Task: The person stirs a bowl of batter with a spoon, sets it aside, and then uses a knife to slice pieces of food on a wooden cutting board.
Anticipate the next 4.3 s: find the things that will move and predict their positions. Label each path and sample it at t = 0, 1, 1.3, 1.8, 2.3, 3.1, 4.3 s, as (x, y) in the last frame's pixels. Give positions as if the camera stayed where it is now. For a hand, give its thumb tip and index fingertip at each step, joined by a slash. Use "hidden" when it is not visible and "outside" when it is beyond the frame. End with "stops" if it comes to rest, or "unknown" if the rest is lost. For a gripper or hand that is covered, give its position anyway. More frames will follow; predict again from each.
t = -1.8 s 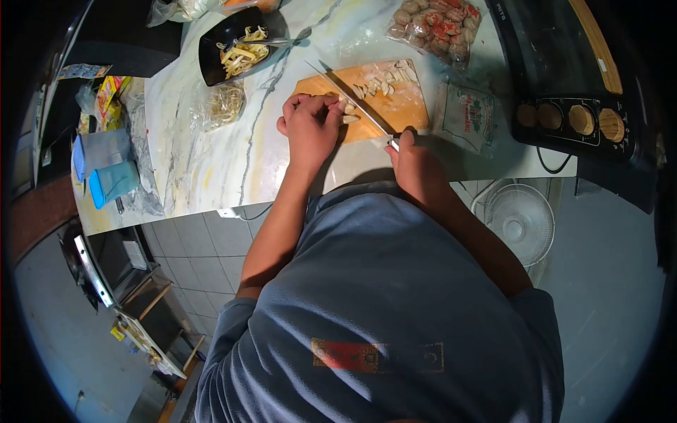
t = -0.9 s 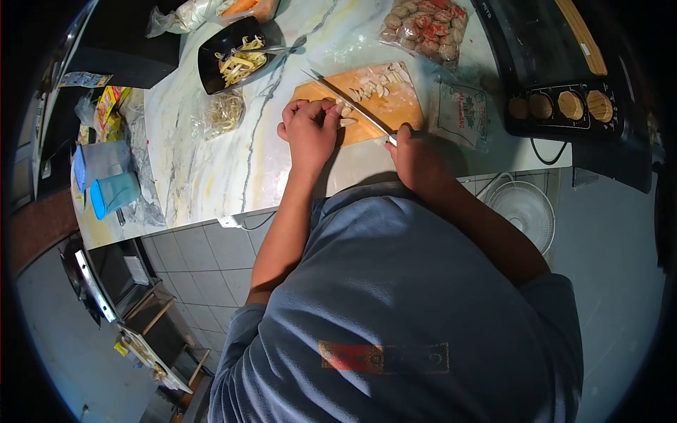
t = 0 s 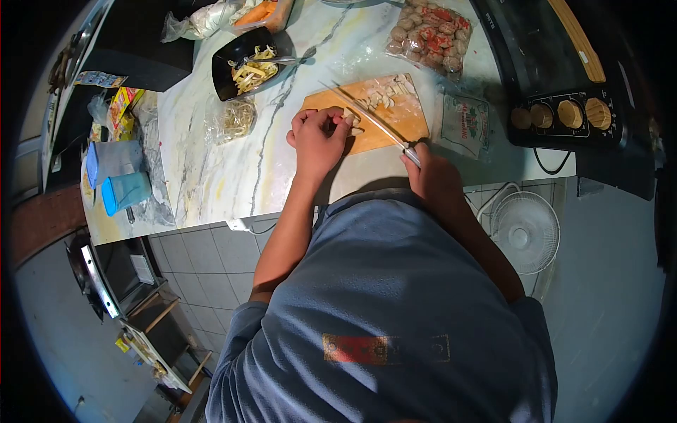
right hand: (403, 157)/(417, 154) (391, 157)/(404, 161) (390, 157)/(404, 158) (390, 157)/(407, 157) (390, 156)/(407, 154) (397, 158)/(412, 161) (401, 157)/(417, 156)

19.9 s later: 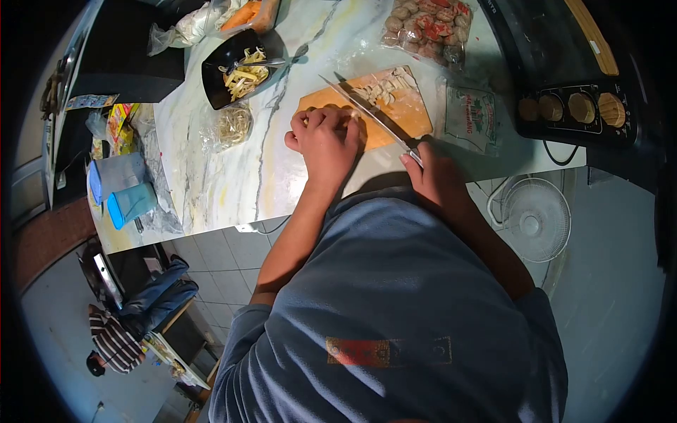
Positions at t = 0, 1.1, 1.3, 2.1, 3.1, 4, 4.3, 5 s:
long kitchen knife: (376, 121) (378, 116) (371, 119) (364, 119) (390, 125) (389, 133) (390, 127) (389, 125)
left hand: (352, 121)/(344, 114) (333, 116)/(327, 106) (340, 119)/(335, 114) (346, 119)/(341, 114) (348, 116)/(342, 112) (316, 123)/(314, 112) (321, 141)/(317, 123) (339, 130)/(333, 118)
right hand: (403, 156)/(420, 155) (408, 149)/(420, 150) (403, 152)/(416, 152) (397, 152)/(415, 148) (414, 163)/(430, 161) (413, 164)/(427, 166) (419, 160)/(431, 164) (418, 161)/(427, 164)

